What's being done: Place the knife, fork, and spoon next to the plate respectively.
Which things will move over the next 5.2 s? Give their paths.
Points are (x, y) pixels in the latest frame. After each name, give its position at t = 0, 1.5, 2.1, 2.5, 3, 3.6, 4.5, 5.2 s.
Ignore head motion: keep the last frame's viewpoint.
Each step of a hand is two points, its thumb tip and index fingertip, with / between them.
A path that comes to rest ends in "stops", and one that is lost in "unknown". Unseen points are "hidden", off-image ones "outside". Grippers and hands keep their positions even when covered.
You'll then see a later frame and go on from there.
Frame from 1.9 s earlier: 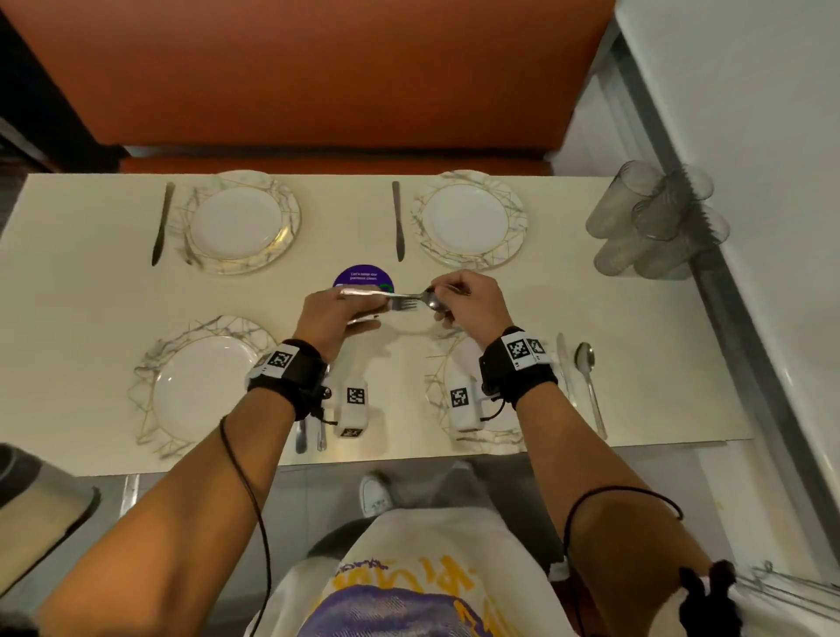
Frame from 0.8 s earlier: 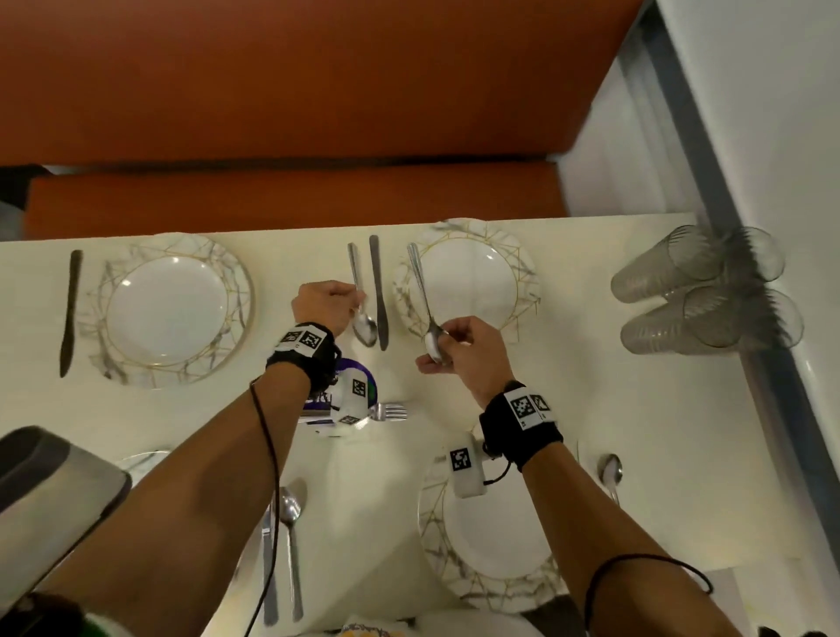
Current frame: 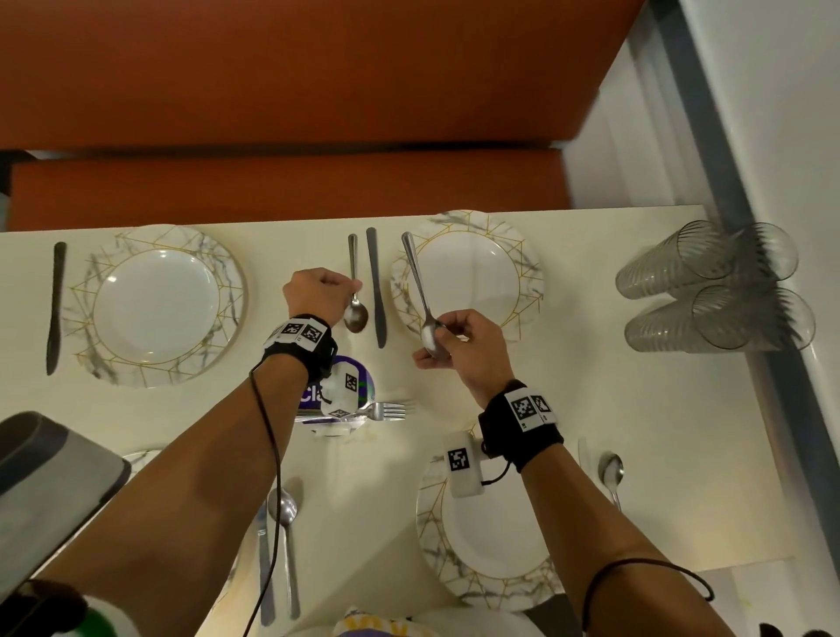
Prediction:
silver spoon: (421, 296) (18, 344) (29, 311) (32, 296) (30, 299) (24, 299) stops
silver fork: (360, 414) (360, 414) (360, 414) (360, 414) (360, 414) (360, 414) (319, 414) (361, 406)
left hand: (360, 281)/(351, 287) (2, 369)/(6, 361) (7, 322)/(19, 322) (12, 310)/(18, 314) (14, 310)/(18, 313) (6, 309)/(8, 316) (266, 395)/(273, 393) (346, 416)/(349, 409)
right hand: (441, 333)/(439, 328) (49, 413)/(38, 400) (133, 374)/(110, 372) (147, 362)/(123, 359) (150, 368)/(131, 364) (152, 367)/(134, 364) (350, 408)/(337, 404) (396, 411)/(390, 407)

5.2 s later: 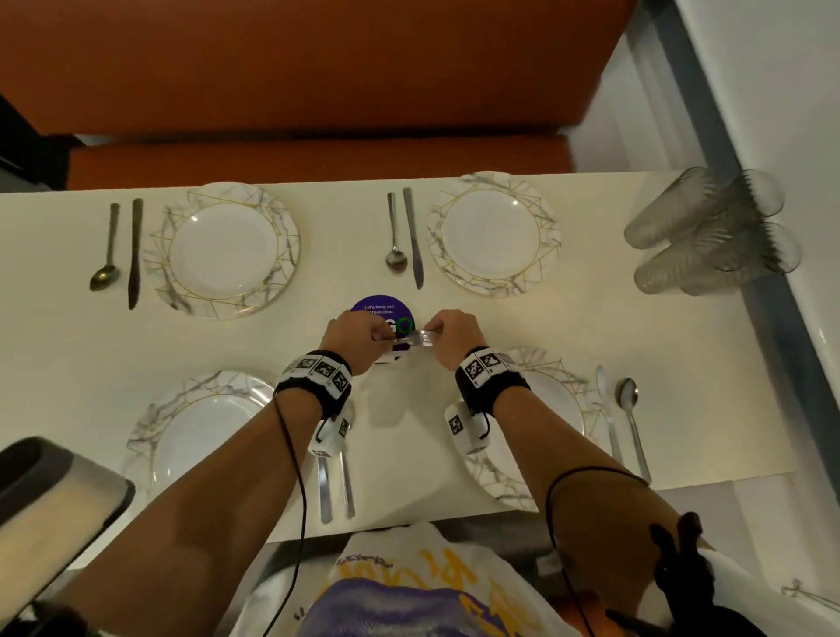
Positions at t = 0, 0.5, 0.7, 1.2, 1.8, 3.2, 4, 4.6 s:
silver fork: (402, 340) (400, 288) (374, 294) (276, 363) (225, 395) (108, 470) (104, 479) (104, 479)
silver fork: hidden hidden hidden hidden (258, 387) (195, 441) (324, 411) (427, 403)
silver fork: hidden hidden hidden hidden (260, 387) (193, 443) (325, 412) (491, 386)
silver fork: hidden hidden hidden hidden (259, 390) (191, 444) (325, 412) (491, 386)
left hand: (392, 342)/(394, 337) (385, 304)/(389, 303) (359, 313)/(364, 315) (258, 373)/(259, 372) (210, 401)/(211, 393) (87, 472)/(89, 471) (319, 410)/(317, 395) (419, 407)/(426, 398)
right hand: (436, 337)/(429, 336) (419, 265)/(421, 259) (375, 288)/(373, 293) (278, 346)/(277, 349) (258, 373)/(255, 368) (186, 426)/(180, 420) (327, 389)/(327, 382) (491, 365)/(487, 365)

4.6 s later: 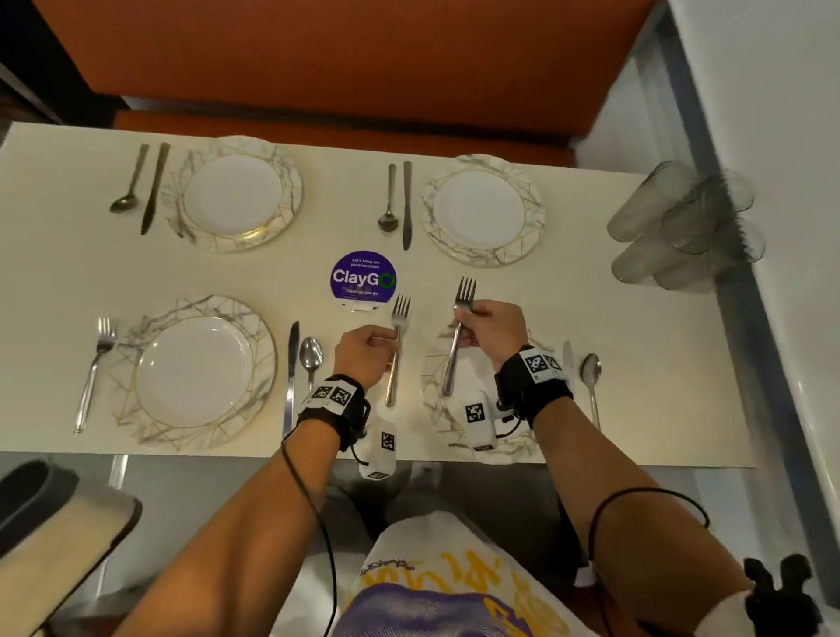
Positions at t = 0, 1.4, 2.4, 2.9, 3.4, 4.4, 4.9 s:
silver fork: (396, 348) (405, 401) stops
silver fork: (457, 336) (457, 332) (513, 256) (564, 223) (554, 212) stops
silver fork: (457, 336) (458, 333) (497, 262) (502, 251) (505, 249) (499, 250) (457, 272)
left hand: (388, 349)/(395, 341) (455, 357)/(451, 356) (502, 240)/(500, 236) (507, 231)/(501, 234) (510, 231)/(506, 234) (503, 231)/(501, 234) (462, 246)/(463, 253)
right hand: (459, 316)/(456, 318) (462, 311)/(462, 316) (514, 271)/(517, 268) (568, 234)/(561, 236) (557, 217)/(554, 228) (574, 217)/(566, 220) (463, 229)/(462, 243)

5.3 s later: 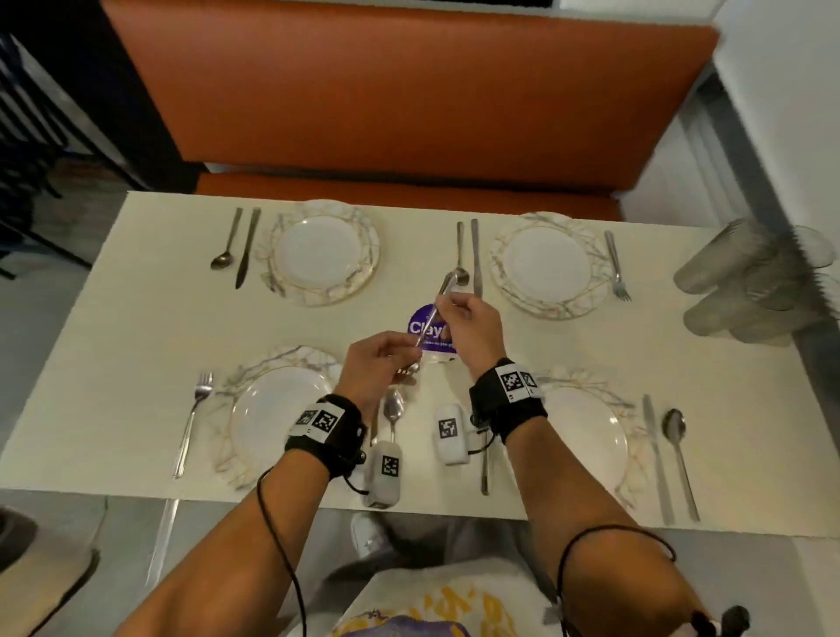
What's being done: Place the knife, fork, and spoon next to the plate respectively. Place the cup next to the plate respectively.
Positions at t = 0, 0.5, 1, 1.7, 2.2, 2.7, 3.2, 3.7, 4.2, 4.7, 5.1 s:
silver fork: (427, 324) (367, 272) (387, 259) (386, 256) (387, 247) stops
ribbed clear glass: (728, 306) (728, 306) (728, 306) (728, 306) (728, 306) (728, 306) (728, 306) (734, 296) (737, 299) (650, 311) (423, 282)
ribbed clear glass: (782, 311) (782, 311) (782, 311) (782, 311) (782, 311) (782, 311) (782, 311) (779, 303) (776, 313) (703, 303) (480, 281)
left hand: (417, 355)/(418, 346) (335, 320)/(340, 327) (329, 313)/(337, 312) (330, 312)/(337, 311) (356, 314)/(352, 318) (410, 353)/(411, 357) (625, 304)/(620, 308) (799, 302)/(767, 261) (790, 319)/(761, 262) (699, 314)/(647, 264) (441, 284)/(405, 241)
right hand: (441, 299)/(438, 305) (369, 276)/(366, 275) (390, 254)/(391, 259) (394, 256)/(392, 266) (402, 278)/(392, 281) (477, 353)/(462, 348) (677, 325)/(662, 320) (819, 306)/(837, 273) (795, 317)/outside (709, 303)/(743, 266) (468, 290)/(495, 242)

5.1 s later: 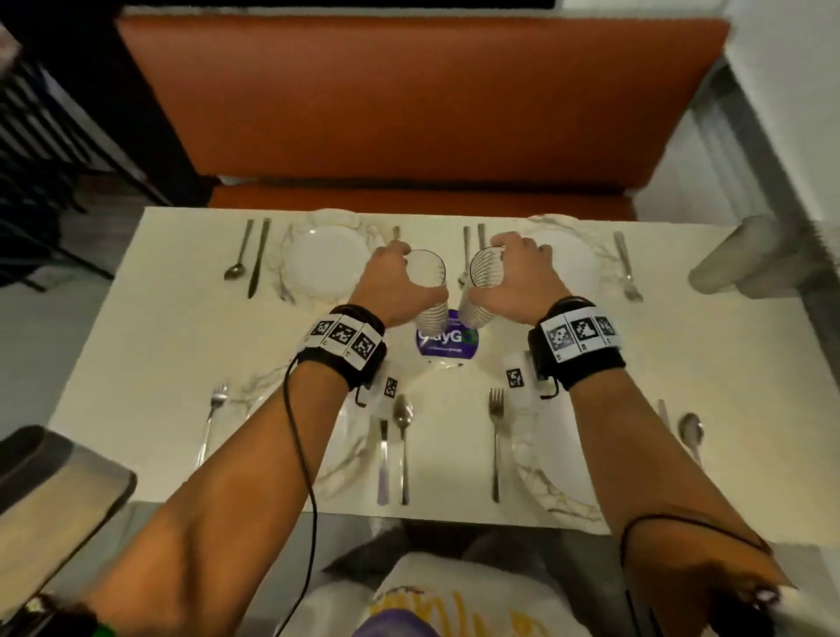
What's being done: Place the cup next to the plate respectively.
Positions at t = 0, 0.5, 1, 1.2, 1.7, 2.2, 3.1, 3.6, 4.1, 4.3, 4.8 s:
ribbed clear glass: (427, 289) (256, 306) (258, 300) (257, 300) (256, 298) (242, 306) stops
ribbed clear glass: (483, 286) (349, 311) (354, 327) (354, 330) stops
ribbed clear glass: (731, 259) (731, 259) (731, 259) (731, 259) (731, 259) (731, 259) (721, 258) (695, 262) (569, 279) (533, 300) (507, 317)
ribbed clear glass: (786, 261) (786, 261) (786, 261) (786, 261) (786, 261) (786, 261) (776, 255) (761, 260) (709, 266) (674, 287) (638, 345)
left hand: (443, 290)/(407, 249) (254, 308)/(216, 279) (250, 300)/(209, 274) (249, 300)/(209, 273) (255, 304)/(205, 266) (338, 272)/(333, 255) (786, 271)/(781, 209) (756, 268)/(756, 223) (627, 283)/(610, 240) (580, 308)/(568, 263) (534, 342)/(533, 290)
right hand: (470, 296)/(497, 247) (333, 325)/(347, 274) (340, 347)/(347, 294) (342, 353)/(345, 300) (331, 354)/(348, 293) (418, 297)/(426, 283) (796, 263)/(823, 211) (772, 255)/(798, 223) (722, 260)/(744, 233) (681, 281)/(705, 257) (632, 346)/(657, 314)

